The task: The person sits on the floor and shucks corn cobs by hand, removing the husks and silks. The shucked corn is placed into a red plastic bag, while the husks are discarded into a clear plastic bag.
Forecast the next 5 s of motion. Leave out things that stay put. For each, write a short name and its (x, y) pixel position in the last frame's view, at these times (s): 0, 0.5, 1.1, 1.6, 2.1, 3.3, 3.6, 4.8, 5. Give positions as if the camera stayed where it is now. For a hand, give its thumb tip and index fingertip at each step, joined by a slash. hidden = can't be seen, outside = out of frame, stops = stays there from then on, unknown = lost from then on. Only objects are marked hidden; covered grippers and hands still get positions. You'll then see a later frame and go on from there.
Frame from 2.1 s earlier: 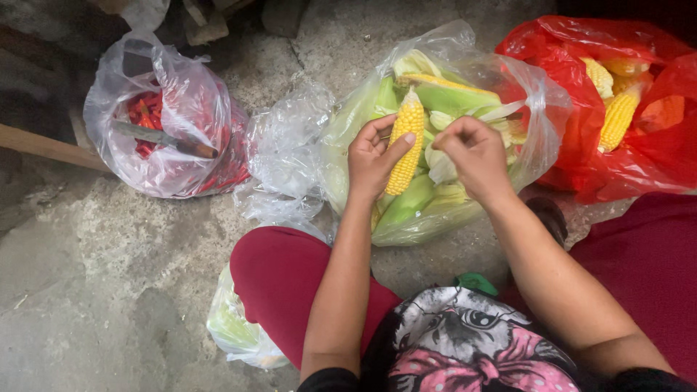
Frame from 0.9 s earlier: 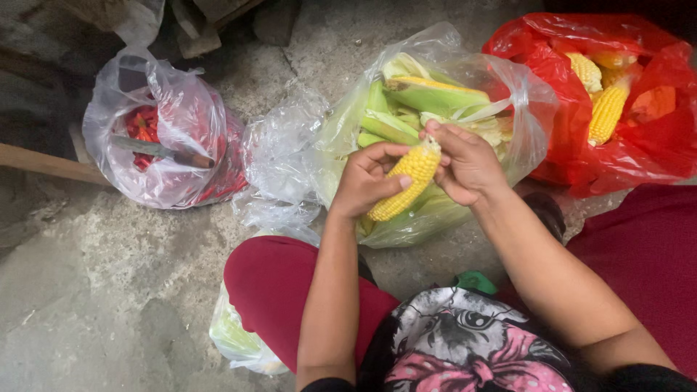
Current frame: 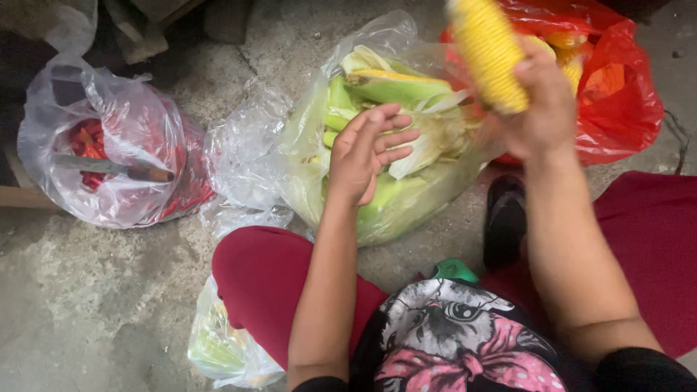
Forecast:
small shucked corn cob: (489, 52) (558, 74) stops
medium corn cob with pale tip: (383, 198) (391, 195) (354, 155) (392, 132) (387, 156) (387, 173) (388, 176) (410, 153) (415, 152)
left hand: (379, 121)/(394, 113) (403, 208)/(386, 174) (357, 155)/(321, 131) (369, 171)/(357, 127) (376, 137)/(386, 136) (367, 141)/(386, 155) (367, 140)/(386, 153) (371, 148)/(406, 144) (382, 142)/(408, 142)
right hand: (523, 68)/(508, 41) (595, 67)/(604, 63) (469, 97)/(463, 109) (424, 103)/(406, 111) (406, 115)/(404, 130) (401, 107)/(396, 122) (401, 109)/(394, 120) (458, 86)/(440, 105) (468, 85)/(466, 116)

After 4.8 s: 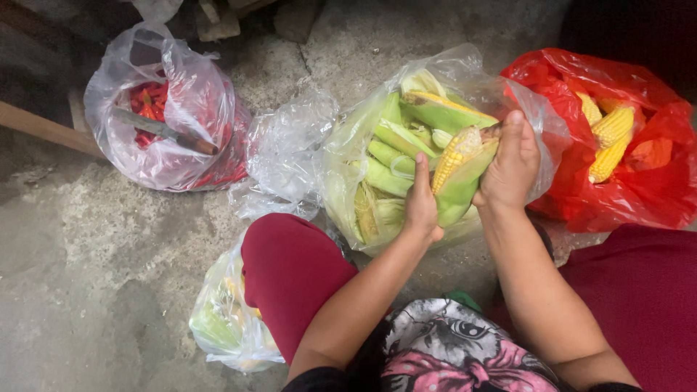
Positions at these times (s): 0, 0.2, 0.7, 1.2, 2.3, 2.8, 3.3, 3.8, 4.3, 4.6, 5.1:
medium corn cob with pale tip: (460, 169) (464, 169) (461, 165) (440, 165) (357, 118) (389, 133) (395, 135) (378, 162) (358, 132) (367, 193) (354, 170)
pale green corn husk bunch: hidden hidden (489, 178) (467, 178) (397, 162) (429, 166) (432, 170) (429, 195) (432, 179) (423, 192) hidden
left hand: (419, 158)/(450, 162) (431, 154)/(452, 161) (421, 162)/(451, 157) (450, 150)/(433, 125) (350, 88)/(315, 69) (386, 103)/(351, 80) (381, 101)/(357, 77) (359, 109)/(363, 100) (338, 103)/(326, 88) (386, 147)/(372, 144) (346, 122)/(333, 100)
right hand: (520, 115)/(497, 130) (530, 116)/(521, 144) (539, 98)/(532, 127) (469, 132)/(488, 147) (412, 166)/(420, 163) (395, 163)/(410, 120) (397, 159)/(403, 144) (402, 201)/(407, 190) (408, 169)/(431, 176) (392, 204)/(399, 162) (391, 198)/(384, 189)

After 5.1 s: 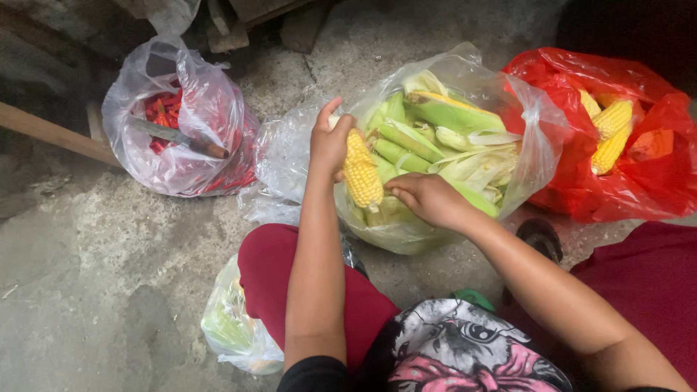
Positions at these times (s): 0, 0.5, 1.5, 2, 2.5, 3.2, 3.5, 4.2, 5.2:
medium corn cob with pale tip: (359, 169) (394, 163) (408, 169) (423, 157) (411, 160) (417, 161) (433, 146) (506, 101) (426, 133)
left hand: (351, 122)/(338, 101) (368, 119)/(379, 104) (389, 122)/(379, 101) (431, 156)/(396, 154) (370, 122)/(384, 109) (373, 126)/(401, 119) (397, 125)/(418, 130) (444, 169)/(428, 97) (412, 115)/(407, 104)
right hand: (396, 194)/(389, 186) (406, 196)/(387, 161) (420, 177)/(404, 186) (426, 193)/(444, 168) (421, 191)/(409, 182) (418, 186)/(423, 162) (442, 165)/(426, 157) (504, 122)/(489, 111) (424, 164)/(446, 116)

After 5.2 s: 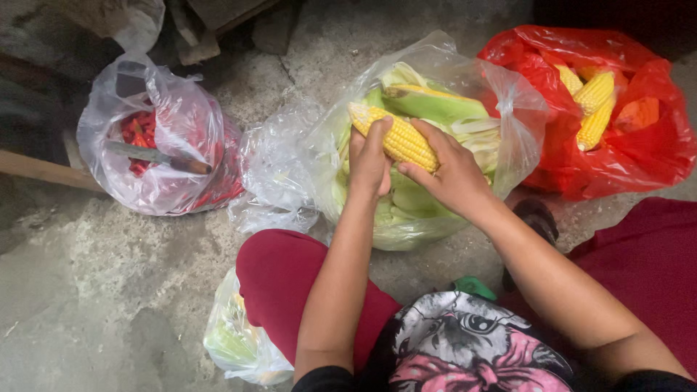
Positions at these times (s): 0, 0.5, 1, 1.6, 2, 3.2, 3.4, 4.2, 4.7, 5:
medium corn cob with pale tip: (394, 137) (618, 10) (582, 88) (574, 94) stops
long yellow corn cob: (435, 105) (435, 105) (435, 105) (424, 104) (399, 100) (411, 165) (415, 155) (417, 163) (411, 172) (412, 173)
left hand: (383, 117)/(379, 104) (350, 117)/(340, 111) (388, 133)/(365, 119) (390, 132)/(370, 118) (432, 142)/(372, 106) (405, 126)/(411, 116) (405, 117)/(414, 117) (414, 124)/(420, 130) (394, 138)/(409, 134) (394, 143)/(409, 139)
right hand: (399, 166)/(415, 115) (619, 11)/outside (550, 94)/(544, 80) (411, 119)/(427, 85) (395, 121)/(415, 85) (437, 105)/(438, 126) (439, 99)/(438, 121) (415, 127)/(416, 116) (410, 127)/(408, 124) (414, 123)/(411, 121)

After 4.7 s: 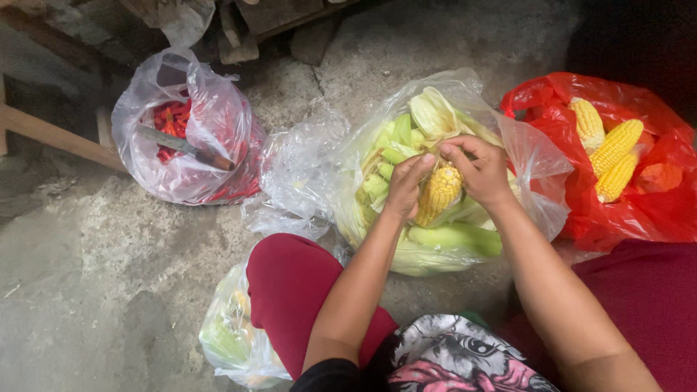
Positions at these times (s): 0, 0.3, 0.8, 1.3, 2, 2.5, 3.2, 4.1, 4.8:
long yellow corn cob: (439, 192) (439, 193) (436, 191) (420, 161) (413, 148) (370, 125) (315, 144) (347, 126) (363, 130)
large green corn husk bunch: hidden hidden hidden hidden (447, 164) (423, 159) (415, 177) (432, 138) (433, 152)
left hand: (425, 157)/(440, 155) (424, 161)/(438, 159) (421, 150)/(413, 139) (399, 125)/(412, 134) (414, 130)/(396, 127) (363, 94)/(348, 86) (278, 110)/(274, 112) (320, 95)/(270, 84) (343, 96)/(269, 63)
right hand: (444, 149)/(442, 146) (447, 145)/(444, 143) (441, 149)/(436, 145) (456, 143)/(455, 144) (442, 174)/(438, 176) (442, 197)/(439, 197) (461, 211)/(461, 213) (448, 162)/(463, 167) (402, 175)/(394, 147)

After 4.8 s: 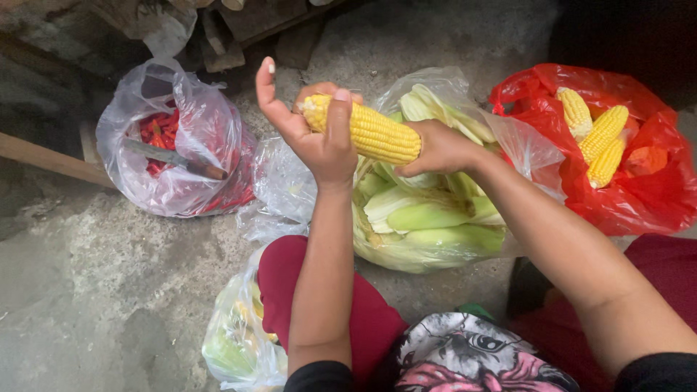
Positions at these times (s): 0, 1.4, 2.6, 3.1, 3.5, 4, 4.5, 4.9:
long yellow corn cob: (362, 128) (316, 119) (415, 118) (377, 143) (330, 149) (412, 163) (414, 192) (419, 172)
large green corn husk bunch: (436, 147) (434, 133) (445, 137) stops
left hand: (341, 95)/(265, 64) (255, 102)/(264, 107) (349, 107)/(355, 104) (312, 101)/(315, 97) (275, 98)/(275, 96) (385, 107)/(388, 108) (388, 112)/(394, 97) (427, 140)/(386, 121)
right hand: (401, 174)/(392, 146) (387, 165)/(394, 111) (475, 137)/(469, 132) (446, 171)/(447, 175) (448, 161)/(445, 136) (415, 204)/(434, 151) (423, 226)/(402, 209) (427, 219)/(446, 170)

